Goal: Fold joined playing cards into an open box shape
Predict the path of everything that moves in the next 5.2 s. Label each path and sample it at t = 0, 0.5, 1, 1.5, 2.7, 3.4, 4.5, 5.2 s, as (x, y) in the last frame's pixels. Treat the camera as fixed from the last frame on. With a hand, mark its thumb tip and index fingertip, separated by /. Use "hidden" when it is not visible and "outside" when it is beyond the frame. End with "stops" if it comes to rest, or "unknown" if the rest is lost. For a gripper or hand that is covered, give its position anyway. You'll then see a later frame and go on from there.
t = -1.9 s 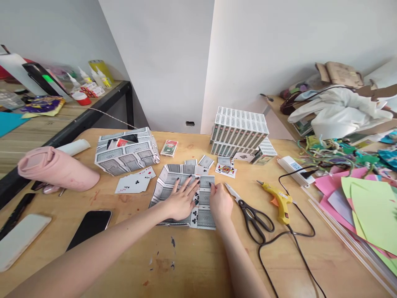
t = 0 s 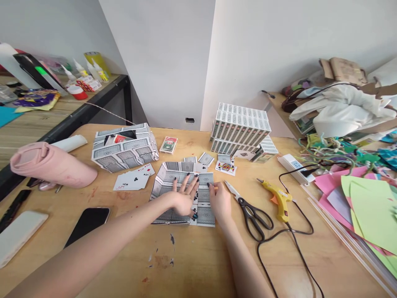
open tray of joined playing cards: (183, 195) (183, 195) (183, 194) (185, 209) (196, 213) (195, 215) (194, 218) (199, 216)
left hand: (193, 215)/(200, 184) (193, 215)/(200, 185) (193, 215)/(201, 185) (197, 186)/(200, 177) (179, 171)/(187, 171) (185, 168)/(187, 175) (186, 201)/(190, 180) (174, 196)/(189, 192)
right hand: (212, 186)/(211, 188) (212, 185)/(210, 188) (211, 185)/(209, 187) (209, 180)/(208, 178) (200, 167)/(195, 168) (202, 170)/(196, 169) (206, 199)/(194, 176) (201, 198)/(194, 178)

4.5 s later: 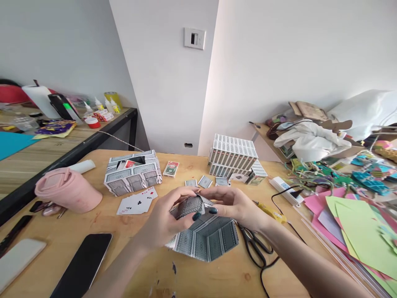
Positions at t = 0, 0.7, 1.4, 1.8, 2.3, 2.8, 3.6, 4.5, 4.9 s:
open tray of joined playing cards: (202, 229) (206, 227) (209, 226) (198, 204) (199, 208) (193, 243) (191, 249) (197, 247) (195, 247)
left hand: (195, 215)/(197, 198) (185, 211)/(198, 206) (185, 205)/(193, 202) (191, 217)/(201, 216) (193, 217)/(197, 202) (190, 187)/(194, 185) (189, 196)/(191, 197) (198, 243)/(207, 226) (206, 254)/(207, 229)
right hand: (212, 211)/(200, 195) (207, 211)/(201, 196) (204, 209)/(201, 198) (211, 221)/(206, 195) (210, 225)/(204, 204) (206, 187)/(196, 189) (198, 213)/(201, 201) (206, 218)/(207, 198) (205, 218)/(204, 202)

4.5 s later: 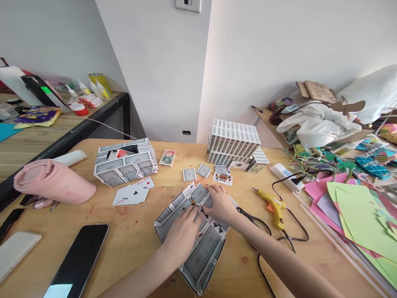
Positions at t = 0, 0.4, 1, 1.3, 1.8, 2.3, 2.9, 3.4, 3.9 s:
open tray of joined playing cards: (195, 234) (193, 235) (193, 233) (187, 232) stops
left hand: (196, 230)/(205, 214) (204, 240)/(205, 217) (205, 239)/(207, 221) (204, 236)/(203, 214) (207, 237)/(207, 216) (207, 236)/(207, 215) (205, 238)/(207, 216) (206, 236)/(205, 214) (205, 232)/(206, 214)
right hand: (204, 206)/(205, 186) (203, 206)/(202, 191) (207, 210)/(204, 190) (207, 210)/(202, 189) (209, 210)/(202, 192) (198, 205)/(192, 187) (195, 203)/(189, 188) (208, 211)/(200, 192) (215, 213)/(206, 195)

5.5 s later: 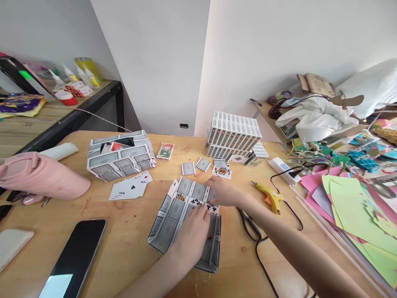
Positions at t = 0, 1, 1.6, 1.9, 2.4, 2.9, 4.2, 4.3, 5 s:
left hand: (204, 230)/(209, 213) (201, 238)/(196, 208) (203, 238)/(199, 209) (203, 239)/(208, 211) (200, 227)/(205, 208) (168, 185)/(171, 184) (178, 179)/(183, 179) (177, 179)/(183, 178) (178, 184)/(182, 184)

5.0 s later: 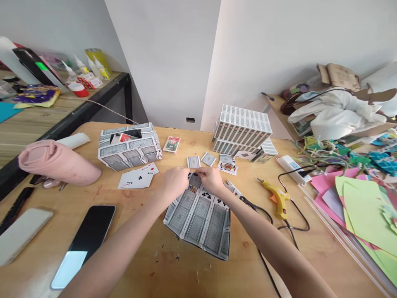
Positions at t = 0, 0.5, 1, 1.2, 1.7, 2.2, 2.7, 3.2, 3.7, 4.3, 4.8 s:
open tray of joined playing cards: (198, 215) (198, 215) (198, 216) (196, 216) (198, 214) (201, 191) (201, 186) (197, 188) (200, 195) stops
left hand: (183, 177)/(187, 177) (185, 173)/(191, 171) (182, 172)/(188, 172) (180, 171)/(186, 170) (184, 181)/(186, 180) (181, 163)/(193, 155) (189, 190)/(200, 162) (194, 207)/(195, 173) (196, 213)/(195, 176) (195, 217)/(191, 182) (194, 215)/(189, 181)
right hand: (200, 174)/(193, 173) (201, 173)/(194, 172) (202, 173)/(195, 173) (203, 173)/(196, 172) (203, 170)/(198, 172) (216, 159)/(202, 165) (219, 192)/(206, 166) (223, 204)/(207, 173) (220, 216)/(205, 183) (216, 224)/(203, 193) (214, 221)/(202, 192)

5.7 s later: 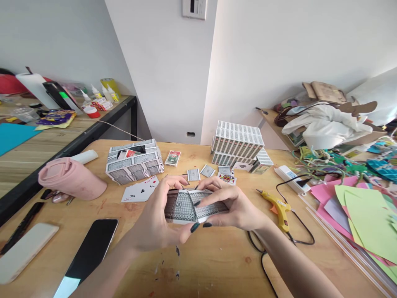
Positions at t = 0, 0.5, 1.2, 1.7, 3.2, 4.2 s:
open tray of joined playing cards: (194, 207) (187, 236) (193, 225) (192, 218) stops
left hand: (190, 223)/(185, 191) (189, 188)/(189, 183) (184, 182)/(188, 185) (183, 182)/(185, 186) (184, 178)/(190, 180) (191, 182)/(190, 182)
right hand: (208, 229)/(199, 209) (204, 192)/(190, 185) (199, 182)/(195, 188) (197, 183)/(190, 184) (196, 181)/(192, 184) (197, 179)/(192, 183)

